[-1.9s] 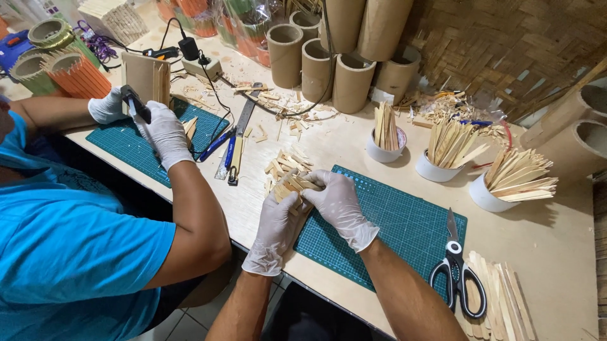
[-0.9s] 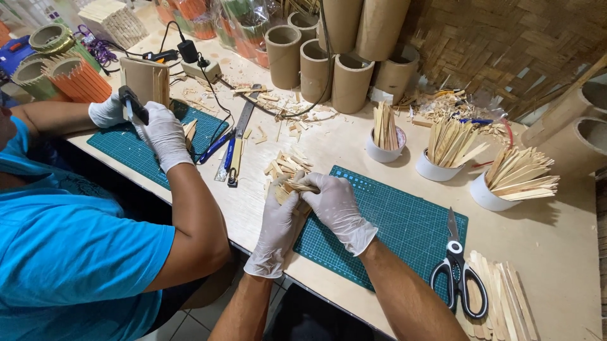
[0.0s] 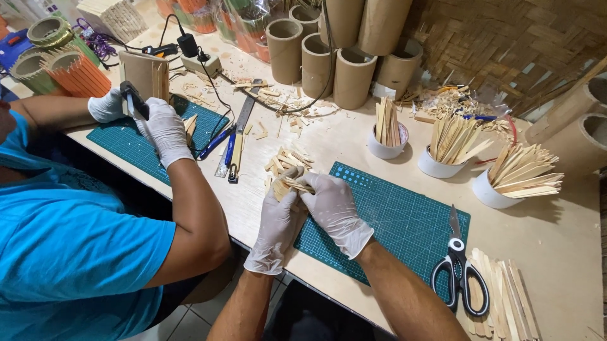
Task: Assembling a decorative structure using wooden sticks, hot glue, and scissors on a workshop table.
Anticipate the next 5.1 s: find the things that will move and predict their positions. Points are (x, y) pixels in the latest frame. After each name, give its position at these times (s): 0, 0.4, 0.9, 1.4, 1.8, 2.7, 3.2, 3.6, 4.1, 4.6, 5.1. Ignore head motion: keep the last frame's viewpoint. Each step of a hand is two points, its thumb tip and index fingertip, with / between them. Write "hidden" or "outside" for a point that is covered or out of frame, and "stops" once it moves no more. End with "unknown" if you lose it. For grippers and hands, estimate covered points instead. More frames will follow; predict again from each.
left hand: (304, 189)/(298, 168) (299, 183)/(295, 174) (305, 182)/(300, 176) (294, 182)/(291, 172) (294, 182)/(293, 171) (301, 185)/(301, 171) (288, 181)/(286, 171) (295, 181)/(297, 169) (292, 181)/(294, 172) (300, 175)/(293, 183) (297, 180)/(291, 175)
right hand: (299, 193)/(295, 183) (299, 194)/(302, 178) (299, 190)/(301, 173) (302, 183)/(302, 171) (293, 195)/(294, 185) (298, 190)/(320, 189) (295, 195)/(297, 185) (294, 192)/(297, 186) (296, 191)/(299, 185) (300, 184)/(301, 179) (300, 184)/(300, 177)

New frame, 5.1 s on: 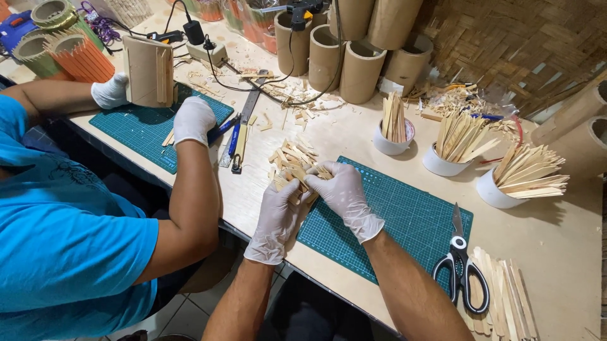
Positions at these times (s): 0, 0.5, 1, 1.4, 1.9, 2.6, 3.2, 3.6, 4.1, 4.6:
right hand: (305, 177)/(306, 170) (296, 186)/(302, 178) (301, 184)/(307, 175) (295, 189)/(306, 184) (299, 185)/(301, 178) (301, 181)/(304, 173) (304, 177)/(313, 177) (303, 181)/(309, 172) (302, 177)/(309, 169) (291, 189)/(296, 179)

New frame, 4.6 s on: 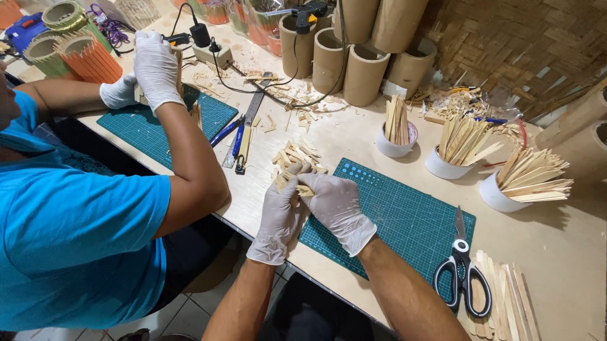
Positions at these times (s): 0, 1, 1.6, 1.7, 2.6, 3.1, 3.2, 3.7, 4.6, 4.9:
left hand: (297, 175)/(300, 163) (290, 175)/(291, 166) (298, 187)/(291, 165) (300, 197)/(290, 167) (290, 183)/(292, 159) (295, 183)/(300, 157) (296, 182)/(301, 156) (289, 181)/(293, 157) (296, 186)/(301, 159) (296, 181)/(303, 154)
right hand: (293, 190)/(298, 180) (292, 193)/(295, 175) (295, 190)/(297, 181) (296, 191)/(298, 182) (291, 188)/(299, 182) (302, 183)/(305, 180) (301, 182)/(303, 177) (309, 172)/(315, 169) (308, 181)/(310, 180) (295, 197)/(304, 172)

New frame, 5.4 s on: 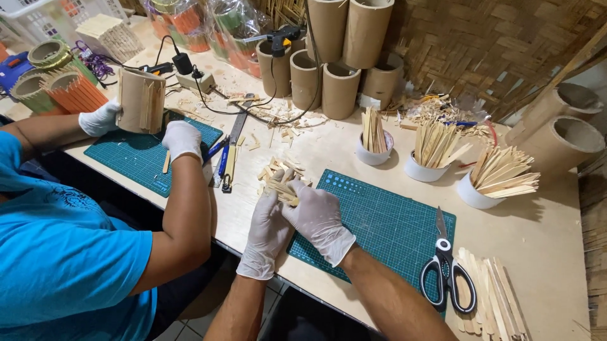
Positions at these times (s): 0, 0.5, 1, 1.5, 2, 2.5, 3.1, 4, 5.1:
bundle of short wooden stick pieces: (283, 192) (279, 197) (281, 198) (278, 198) (281, 192) (275, 194) (286, 194) (311, 176) (306, 176)
left hand: (274, 187)/(280, 169) (262, 183)/(277, 176) (267, 183)/(278, 181) (265, 185)/(276, 184) (270, 185)/(276, 170) (267, 184)/(279, 173) (281, 182)/(288, 183) (311, 176)/(312, 186) (308, 179)/(309, 180)
right hand: (278, 200)/(288, 188) (271, 217)/(271, 187) (272, 211)/(275, 190) (270, 206)/(278, 184) (273, 201)/(284, 184) (272, 201)/(281, 183) (285, 207)/(290, 197) (316, 178)/(315, 164) (307, 184)/(309, 171)

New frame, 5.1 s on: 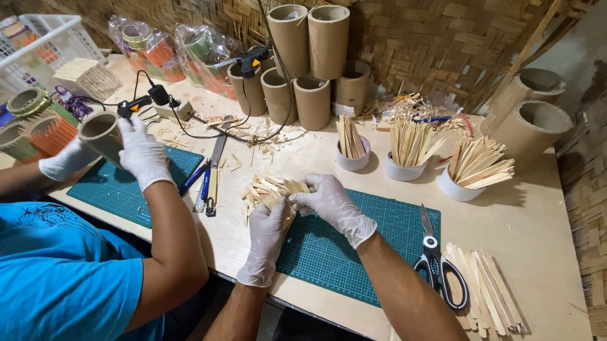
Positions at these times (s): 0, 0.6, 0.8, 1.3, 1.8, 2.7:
bundle of short wooden stick pieces: (285, 192) (281, 197) (280, 200) (282, 198) (281, 200) (272, 201)
left hand: (286, 195)/(288, 196) (283, 195)/(279, 208) (283, 196)/(281, 201) (290, 200)/(285, 205) (298, 197)/(291, 198) (277, 197)/(278, 199)

